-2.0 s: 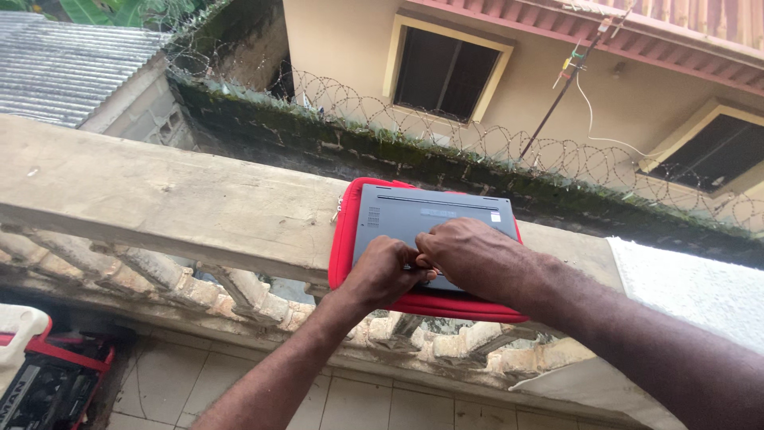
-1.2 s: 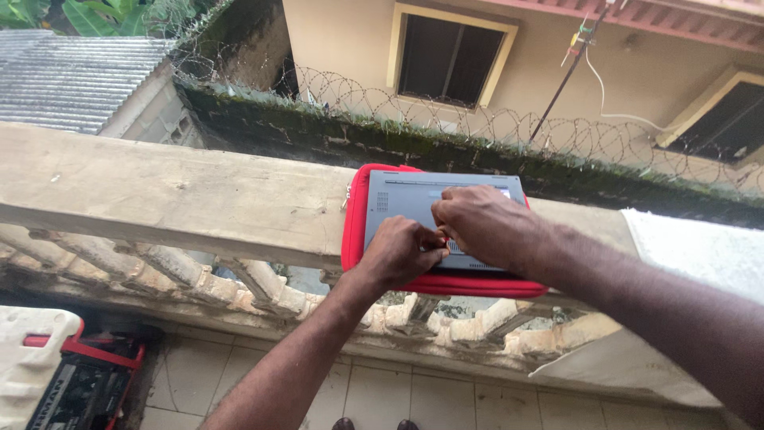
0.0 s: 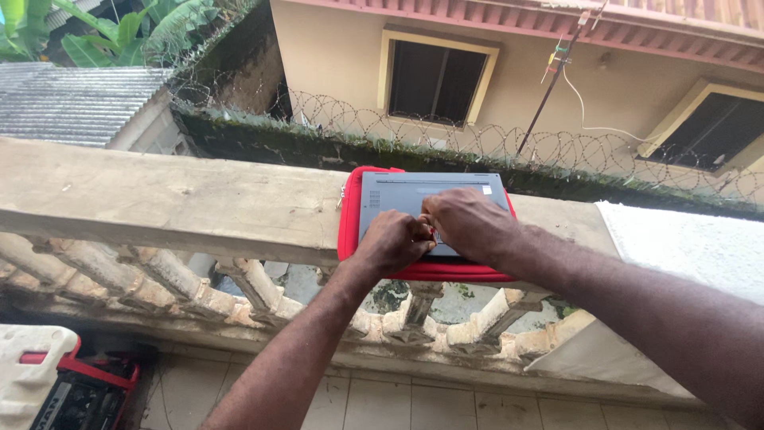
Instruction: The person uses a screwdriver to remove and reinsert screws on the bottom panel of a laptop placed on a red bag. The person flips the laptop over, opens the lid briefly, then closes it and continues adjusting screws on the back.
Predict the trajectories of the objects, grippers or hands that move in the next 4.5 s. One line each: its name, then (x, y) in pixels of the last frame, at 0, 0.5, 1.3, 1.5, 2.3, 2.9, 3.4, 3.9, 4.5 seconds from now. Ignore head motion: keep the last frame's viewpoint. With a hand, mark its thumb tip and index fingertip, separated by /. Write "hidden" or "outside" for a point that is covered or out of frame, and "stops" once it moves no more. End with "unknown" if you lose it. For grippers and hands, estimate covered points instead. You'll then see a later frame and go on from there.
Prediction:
left hand: (434, 244)/(432, 239) (432, 244)/(431, 241) (423, 243)/(426, 243) (424, 244)/(426, 244) (422, 241)/(424, 248) (419, 243)/(427, 242) (420, 246)/(418, 245) (412, 251)/(415, 244) (407, 258)/(416, 244)
right hand: (435, 217)/(440, 223) (442, 230)/(437, 227) (429, 225)/(426, 225) (425, 228)/(437, 225) (429, 228)/(437, 229) (431, 232)/(424, 223) (436, 246)/(430, 231) (438, 232)/(436, 230) (423, 240)/(432, 242)

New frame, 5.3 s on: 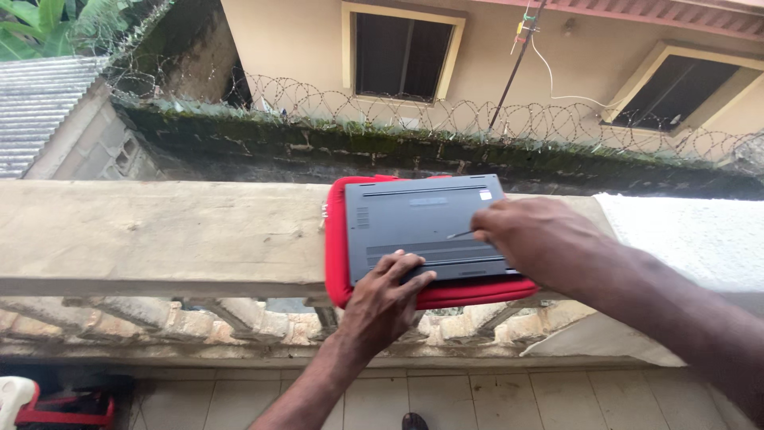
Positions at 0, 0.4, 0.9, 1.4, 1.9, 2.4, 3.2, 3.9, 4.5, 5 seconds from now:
small screwdriver: (470, 233) (610, 226) (601, 217) (574, 213) (556, 211) (431, 257) (362, 273) (352, 261) (347, 260) (345, 258)
left hand: (416, 290)/(430, 274) (421, 290)/(433, 270) (465, 297)/(472, 283) (528, 354)/(539, 338) (437, 312)/(429, 274) (414, 320)/(406, 295) (343, 302)/(340, 294) (344, 290)/(340, 281) (347, 289)/(341, 280) (353, 291)/(347, 281)
right hand: (485, 242)/(477, 234) (618, 241)/(594, 225) (594, 236)/(588, 228) (573, 225)/(570, 224) (546, 234)/(545, 228) (433, 291)/(435, 283) (360, 301)/(363, 297) (357, 293)/(359, 280) (359, 289)/(358, 281) (359, 285)/(363, 278)

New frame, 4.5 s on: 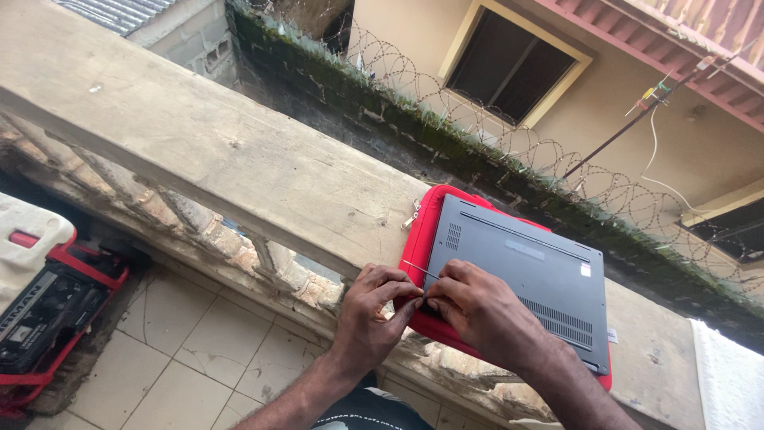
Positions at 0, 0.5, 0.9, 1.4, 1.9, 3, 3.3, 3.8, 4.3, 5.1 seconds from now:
small screwdriver: (430, 274) (428, 270) (425, 267) (423, 269) (430, 265) (446, 299) (436, 299) (425, 292) (427, 279) (429, 295)
right hand: (432, 309)/(431, 298) (432, 303)/(436, 297) (432, 298)/(433, 292) (433, 297)/(432, 294) (447, 292)/(428, 283) (488, 320)/(454, 289) (461, 322)/(435, 291) (443, 305)/(431, 287) (445, 285)/(440, 267) (430, 297)/(427, 252)

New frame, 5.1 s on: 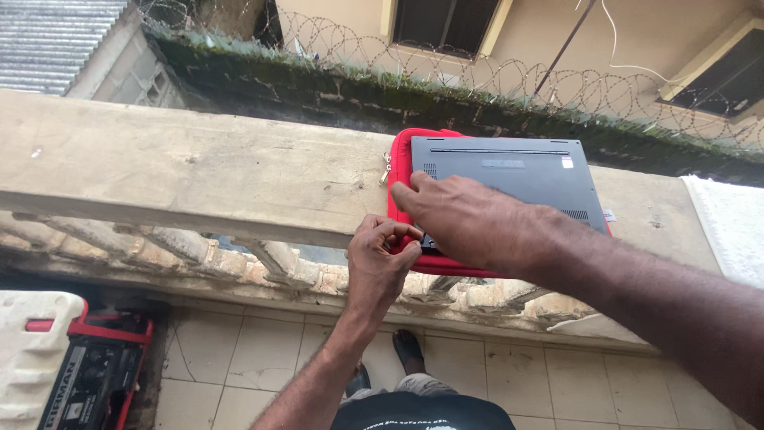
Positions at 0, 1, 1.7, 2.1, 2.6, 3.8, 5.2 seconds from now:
right hand: (423, 236)/(407, 195) (411, 236)/(410, 214) (417, 223)/(418, 206) (423, 235)/(423, 211) (423, 235)/(412, 218) (418, 242)/(414, 223) (429, 239)/(417, 221)

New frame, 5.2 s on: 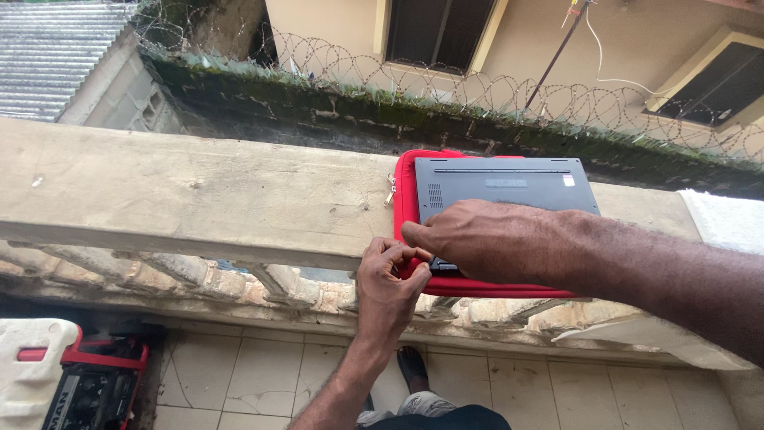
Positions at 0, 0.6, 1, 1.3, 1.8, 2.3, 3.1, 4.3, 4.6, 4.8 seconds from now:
small screwdriver: (430, 256) (431, 255) (435, 255) (434, 259) (437, 243) (437, 291) (618, 255) (674, 214) (646, 256) (589, 261)
left hand: (424, 268)/(425, 262) (426, 268)/(426, 261) (424, 270)/(428, 263) (423, 271)/(428, 262) (424, 277)/(425, 267) (422, 285)/(429, 264) (442, 275)/(446, 262) (669, 314)/(681, 306) (672, 296)/(668, 278) (645, 277)/(642, 264)
right hand: (439, 264)/(426, 246) (434, 256)/(434, 245) (431, 248)/(438, 239) (431, 249)/(434, 242) (434, 241)/(427, 225) (455, 307)/(443, 296) (636, 277)/(623, 260) (658, 224)/(660, 225) (636, 254)/(623, 258) (610, 270)/(593, 277)

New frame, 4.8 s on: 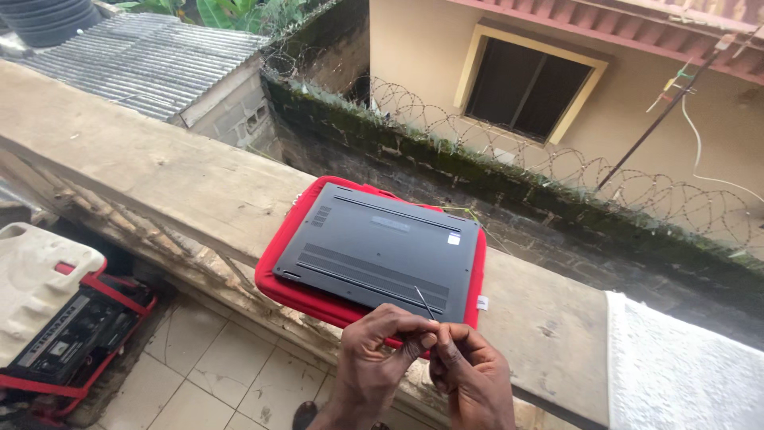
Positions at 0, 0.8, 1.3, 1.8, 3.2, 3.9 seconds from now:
small screwdriver: (432, 318) (404, 269) (358, 257) (347, 252) (375, 293) (401, 306)
left hand: (432, 341)/(434, 326) (370, 267)/(378, 268) (316, 215)/(327, 221) (311, 222)/(324, 227) (345, 255)/(358, 259) (364, 265)/(379, 265)
right hand: (445, 334)/(433, 337) (395, 279)/(397, 279) (358, 265)/(361, 252) (347, 266)/(348, 250) (374, 298)/(381, 281) (404, 317)/(405, 304)

